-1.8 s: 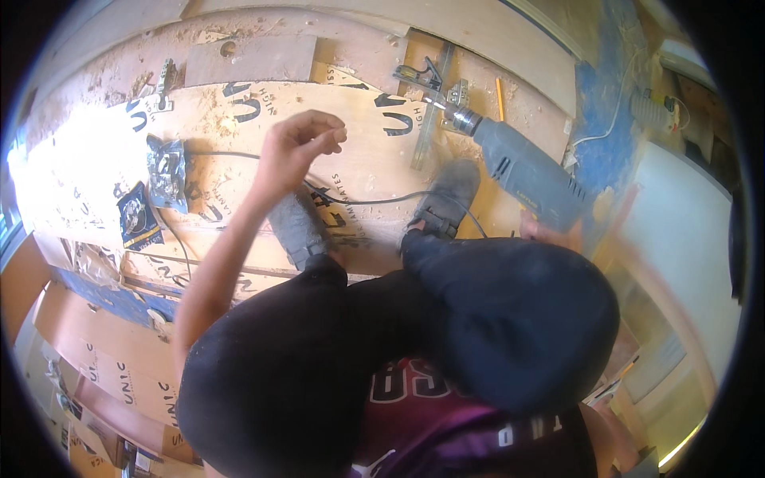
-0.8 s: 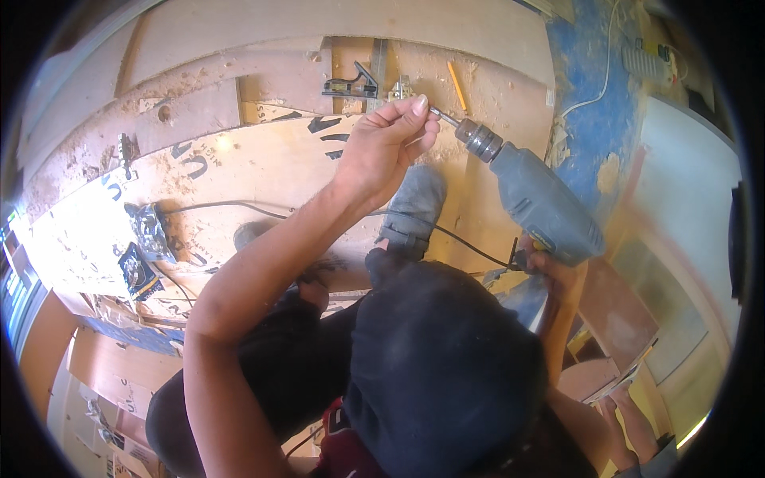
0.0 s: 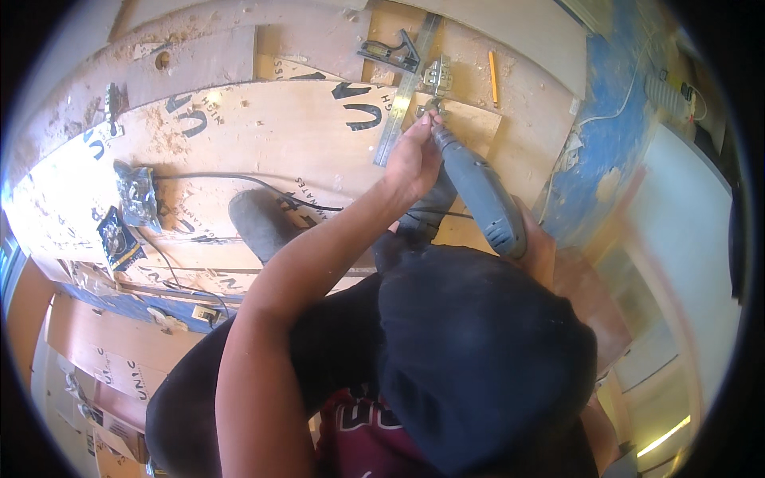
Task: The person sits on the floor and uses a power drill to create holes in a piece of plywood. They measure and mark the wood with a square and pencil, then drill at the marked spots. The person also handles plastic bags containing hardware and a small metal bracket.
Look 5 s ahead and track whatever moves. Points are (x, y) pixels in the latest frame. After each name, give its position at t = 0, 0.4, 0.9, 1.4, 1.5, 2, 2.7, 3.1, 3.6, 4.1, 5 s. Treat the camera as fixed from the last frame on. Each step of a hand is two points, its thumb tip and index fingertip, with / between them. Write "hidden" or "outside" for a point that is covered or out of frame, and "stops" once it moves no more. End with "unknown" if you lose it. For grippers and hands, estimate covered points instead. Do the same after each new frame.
grey corded power drill: (480, 194) (483, 187) (488, 187) (486, 186) (490, 186) (492, 183) (490, 175) (485, 166) (481, 163) (480, 163) (476, 159)
left hand: (426, 119)/(437, 115) (423, 117)/(434, 111) (423, 118)/(434, 112) (424, 118)/(435, 112) (425, 119)/(436, 111) (422, 116)/(434, 111) (523, 204)/(511, 164) (519, 196)/(508, 162) (514, 190)/(507, 161) (510, 187)/(506, 157) (510, 209)/(515, 154)
right hand: (504, 240)/(511, 195) (506, 233)/(512, 187) (513, 228)/(516, 183) (512, 229)/(515, 182) (513, 229)/(517, 183) (515, 226)/(517, 177) (502, 212)/(517, 179) (509, 210)/(517, 179) (511, 204)/(513, 175) (510, 200)/(512, 171) (511, 207)/(514, 175)

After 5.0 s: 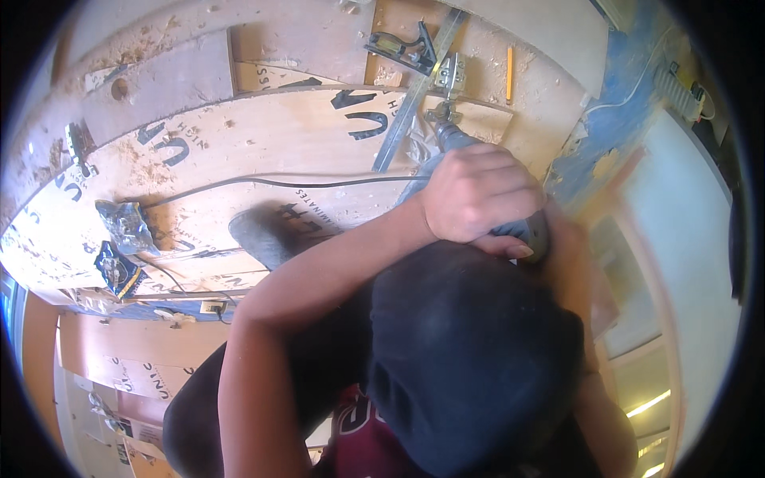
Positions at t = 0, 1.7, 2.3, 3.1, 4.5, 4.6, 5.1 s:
grey corded power drill: (493, 191) (510, 220) (507, 201) (510, 191) (491, 205) (392, 266) (158, 388)
orange pencil: (509, 73) (509, 73) (509, 73) (509, 73) (509, 73) (509, 73) (488, 44)
left hand: (524, 262)/(533, 194) (531, 278)/(538, 224) (541, 250)/(546, 218) (540, 239)/(544, 209) (452, 109)/(445, 130) (320, 130)/(377, 159) (70, 338)/(88, 346)
right hand: (521, 237)/(527, 206) (524, 259)/(534, 226) (532, 243)/(536, 211) (530, 236)/(538, 206) (489, 245)/(508, 205) (460, 259)/(457, 215) (500, 63)/(506, 61)

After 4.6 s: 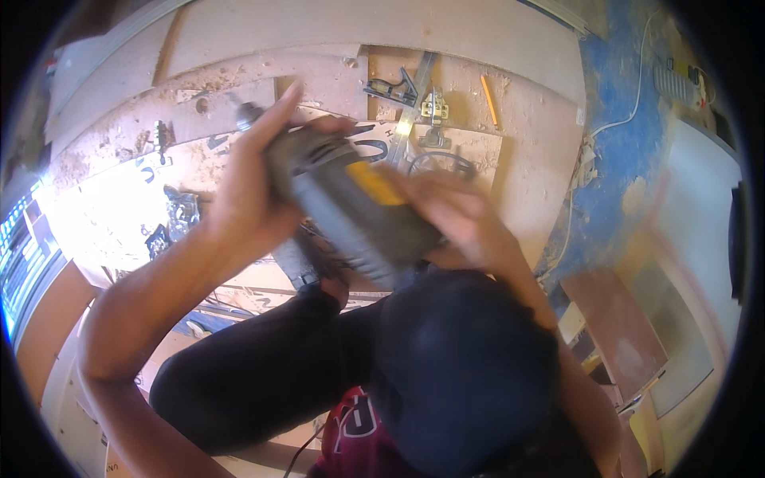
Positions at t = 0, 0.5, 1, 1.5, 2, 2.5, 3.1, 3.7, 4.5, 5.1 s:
grey corded power drill: (344, 201) (151, 295) (154, 302) (205, 284) (189, 268) (188, 284) (176, 279) (147, 414) hidden (31, 345)
blue plastic bag of hinges: (159, 241) (159, 241) (159, 241) (159, 241) (155, 227) (149, 240) (142, 245) (110, 381) hidden hidden
blue plastic bag of hinges: (182, 210) (182, 210) (182, 210) (182, 210) (182, 210) (182, 210) (184, 212) (180, 184) hidden (48, 217)
metal combination square: (406, 102) (406, 102) (410, 113) (453, 125) (209, 168) (156, 181) (182, 177) (118, 285) hidden (29, 233)
orange pencil: (489, 100) (486, 86) (468, 68) (479, 107) (287, 96) hidden hidden (165, 130) hidden hidden
left hand: (284, 87)/(326, 116) (120, 204)/(126, 222) (143, 246)/(149, 245) (188, 248)/(194, 256) (171, 236)/(178, 236) (171, 245)/(176, 249) (160, 252)/(165, 255) (144, 373)/(150, 373) unknown
right hand: (427, 230)/(413, 180) (496, 99)/(502, 96) (444, 71)/(457, 78) (479, 80)/(471, 86) (285, 84)/(293, 93) (181, 177)/(175, 176) (206, 202)/(196, 183) (203, 148)/(242, 132) unknown

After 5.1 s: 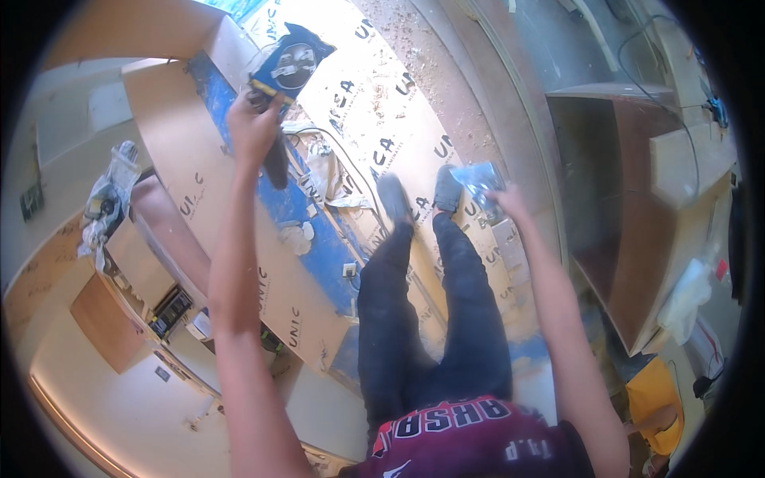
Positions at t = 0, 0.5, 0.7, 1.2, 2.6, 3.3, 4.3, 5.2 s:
grey corded power drill: (274, 155) (338, 97) (344, 88) (363, 81) stops
blue plastic bag of hinges: (290, 63) (357, 41) (375, 39) (379, 41) (391, 53) (392, 59) (350, 49) (332, 56)
blue plastic bag of hinges: (478, 185) (395, 124) (389, 125) stops
metal combination square: (500, 215) (435, 135) (428, 127) (417, 119) stops
left hand: (278, 96)/(271, 99) (348, 61)/(342, 62) (365, 52)/(355, 55) (374, 47)/(366, 46) (387, 65)/(387, 51) (373, 59)/(379, 53) (322, 47)/(313, 45) (301, 63)/(297, 63)
right hand: (486, 194)/(491, 189) (408, 134)/(408, 123) (393, 127)/(402, 109) (414, 90)/(412, 89) (394, 67)/(400, 52) (405, 72)/(409, 54) (353, 45)/(339, 41) (390, 68)/(384, 68)

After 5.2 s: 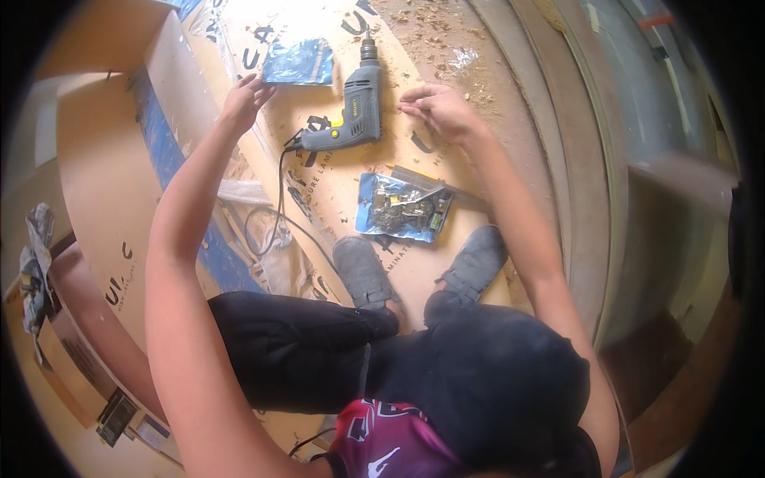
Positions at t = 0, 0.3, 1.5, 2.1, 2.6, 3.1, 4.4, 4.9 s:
blue plastic bag of hinges: (404, 208) (404, 208) (404, 208) (404, 208) (404, 208) (410, 208) (335, 202) (363, 192)
left hand: (259, 76)/(257, 75) (259, 81)/(252, 84) (289, 110)/(294, 106) (312, 84)/(313, 86) (301, 121)/(300, 115) (378, 211)/(386, 167) (338, 186)/(346, 177) (347, 181)/(348, 175)
right hand: (414, 97)/(404, 95) (443, 79)/(426, 74) (650, 153)/(643, 135) unknown

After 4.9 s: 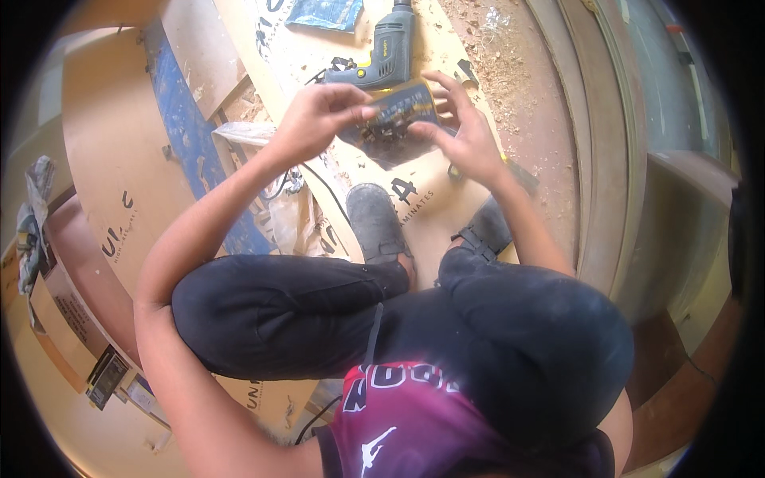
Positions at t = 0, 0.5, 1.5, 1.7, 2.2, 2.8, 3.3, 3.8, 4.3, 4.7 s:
blue plastic bag of hinges: (392, 122) (388, 142) (366, 195) (397, 159) (372, 147) (380, 172) (388, 132) (408, 182) (437, 325) (408, 374)
torn blue and yellow plastic strip: hidden hidden (532, 154) (501, 135) (402, 156) (428, 163) (457, 113) (420, 260) (535, 318) (525, 309)
left hand: (372, 115)/(373, 111) (392, 155)/(388, 139) (354, 192)/(344, 183) (386, 147)/(372, 146) (384, 116)/(375, 126) (383, 108)/(397, 125) (383, 85)/(390, 96) (392, 221)/(382, 202) (423, 342)/(371, 364) (418, 332)/(425, 371)
right hand: (414, 119)/(415, 91) (407, 150)/(404, 143) (474, 167)/(483, 177) (473, 139)/(471, 143) (406, 143)/(394, 127) (403, 144)/(401, 133) (420, 113)/(410, 122) (432, 232)/(420, 226) (452, 336)/(481, 305) (453, 349)/(465, 326)

